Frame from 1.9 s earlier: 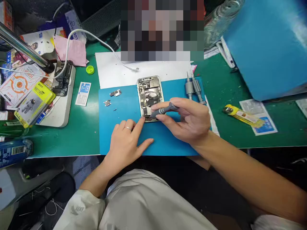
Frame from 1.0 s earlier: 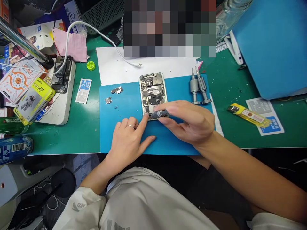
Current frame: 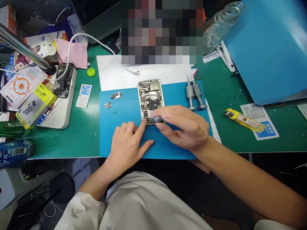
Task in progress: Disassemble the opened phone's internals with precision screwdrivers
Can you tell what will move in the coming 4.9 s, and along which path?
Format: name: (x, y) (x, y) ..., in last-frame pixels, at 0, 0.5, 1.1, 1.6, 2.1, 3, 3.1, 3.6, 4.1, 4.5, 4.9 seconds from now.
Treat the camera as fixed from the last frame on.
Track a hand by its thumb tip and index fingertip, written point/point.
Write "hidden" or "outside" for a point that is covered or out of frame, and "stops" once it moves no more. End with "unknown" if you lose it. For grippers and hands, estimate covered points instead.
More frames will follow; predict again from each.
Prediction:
gray precision screwdriver: (157, 119) (158, 118) (159, 118) (159, 119) (159, 118) (157, 120) (157, 119) (203, 99) (157, 123) (158, 123) (156, 119)
left hand: (153, 140)/(146, 120) (153, 140)/(145, 119) (154, 140)/(145, 120) (152, 140)/(145, 121) (153, 139)/(145, 120) (153, 140)/(145, 121) (153, 140)/(145, 121) (149, 136)/(145, 122) (145, 134)/(146, 120) (146, 134)/(146, 121) (149, 136)/(146, 121)
right hand: (156, 123)/(162, 119) (168, 118)/(160, 115) (160, 123)/(166, 115) (155, 121)/(161, 116) (162, 121)/(162, 116) (156, 123)/(157, 118) (156, 122)/(158, 117) (198, 103)/(208, 86) (152, 123)/(151, 118) (152, 123)/(151, 119) (158, 117)/(152, 118)

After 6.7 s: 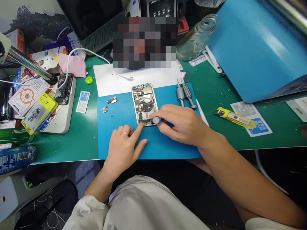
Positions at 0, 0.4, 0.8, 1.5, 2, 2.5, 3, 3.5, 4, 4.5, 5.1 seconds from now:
gray precision screwdriver: (155, 120) (166, 102) (176, 96) stops
gray precision screwdriver: (187, 92) (187, 92) (187, 92) (188, 91) (195, 98) (227, 110) (212, 104) (180, 124) (143, 125) (189, 121) (171, 127)
left hand: (146, 139)/(142, 123) (145, 140)/(142, 125) (145, 140)/(141, 124) (145, 139)/(141, 124) (146, 141)/(142, 126) (146, 141)/(141, 126) (145, 140)/(141, 125) (143, 141)/(140, 138) (143, 141)/(139, 141) (154, 143)/(152, 129) (152, 142)/(154, 139)
right hand: (158, 120)/(149, 121) (169, 106)/(157, 107) (194, 95)/(177, 94) (190, 108)/(187, 102) (196, 110)/(200, 108) (254, 105)/(245, 98) (197, 111)/(222, 90) (166, 130)/(178, 114) (138, 127)/(132, 122) (191, 119)/(207, 98) (173, 125)/(182, 107)

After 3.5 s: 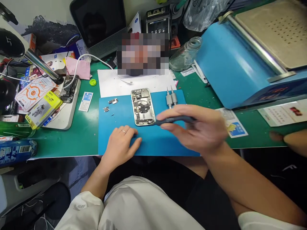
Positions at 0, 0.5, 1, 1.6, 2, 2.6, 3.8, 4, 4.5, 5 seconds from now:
gray precision screwdriver: (172, 119) (141, 121) (179, 118) (165, 125) (165, 126) (167, 126) (168, 125) (187, 115) (163, 108) (163, 108)
left hand: (141, 138)/(138, 136) (140, 138)/(137, 138) (150, 139)/(149, 127) (148, 138)/(151, 137) (147, 138)/(151, 138) (149, 139)/(151, 136) (150, 139)/(145, 125) (144, 134)/(142, 124) (146, 133)/(143, 122) (147, 133)/(143, 122)
right hand: (160, 125)/(169, 109) (137, 124)/(132, 117) (181, 116)/(193, 99) (167, 122)/(175, 108) (163, 127)/(177, 109) (162, 128)/(179, 110) (164, 127)/(182, 108) (171, 120)/(200, 95) (155, 113)/(171, 93) (156, 114)/(170, 94)

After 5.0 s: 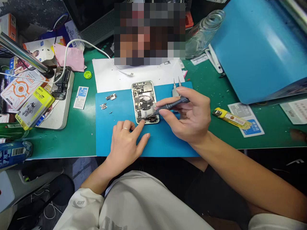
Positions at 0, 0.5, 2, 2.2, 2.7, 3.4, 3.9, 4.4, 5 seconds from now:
left hand: (148, 133)/(144, 121) (148, 133)/(144, 120) (146, 128)/(142, 118) (150, 126)/(145, 116) (149, 124)/(148, 121) (151, 125)/(149, 122) (151, 125)/(149, 123) (152, 126)/(148, 122) (151, 126)/(149, 125)
right hand: (158, 113)/(178, 91) (155, 115)/(170, 95) (157, 114)/(175, 89) (157, 116)/(180, 90) (158, 116)/(181, 90) (157, 116)/(183, 91) (157, 115)/(183, 91) (159, 116)/(185, 90) (161, 117)/(186, 91)

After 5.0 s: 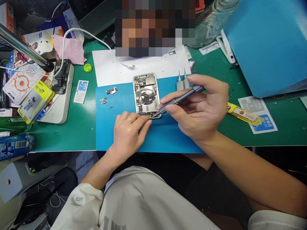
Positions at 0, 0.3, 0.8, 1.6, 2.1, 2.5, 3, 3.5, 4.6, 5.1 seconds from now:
gray precision screwdriver: (174, 102) (174, 102) (174, 102) (167, 105) (164, 105) (163, 107) (162, 108) (159, 106) (155, 106) (157, 104)
left hand: (151, 120)/(149, 119) (151, 120)/(149, 121) (153, 121)/(148, 119) (150, 129)/(145, 115) stops
right hand: (162, 111)/(189, 81) (161, 108)/(187, 81) (161, 109)/(185, 82) (154, 112)/(177, 93) (154, 112)/(170, 95) (156, 112)/(169, 96) (155, 112)/(166, 97) (158, 112)/(165, 96) (155, 110)/(158, 98) (152, 109)/(160, 97)

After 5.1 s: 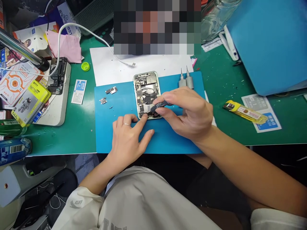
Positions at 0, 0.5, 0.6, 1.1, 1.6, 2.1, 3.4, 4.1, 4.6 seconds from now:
gray precision screwdriver: (161, 105) (160, 105) (161, 105) (154, 111) (157, 106) (160, 106) (158, 107) (166, 105) (148, 112)
right hand: (154, 109)/(166, 98) (155, 111)/(166, 99) (158, 110)/(168, 98) (156, 112)/(154, 105) (157, 109)/(155, 98) (155, 111)/(165, 96) (157, 111)/(166, 102) (157, 112)/(184, 95) (146, 116)/(150, 109)

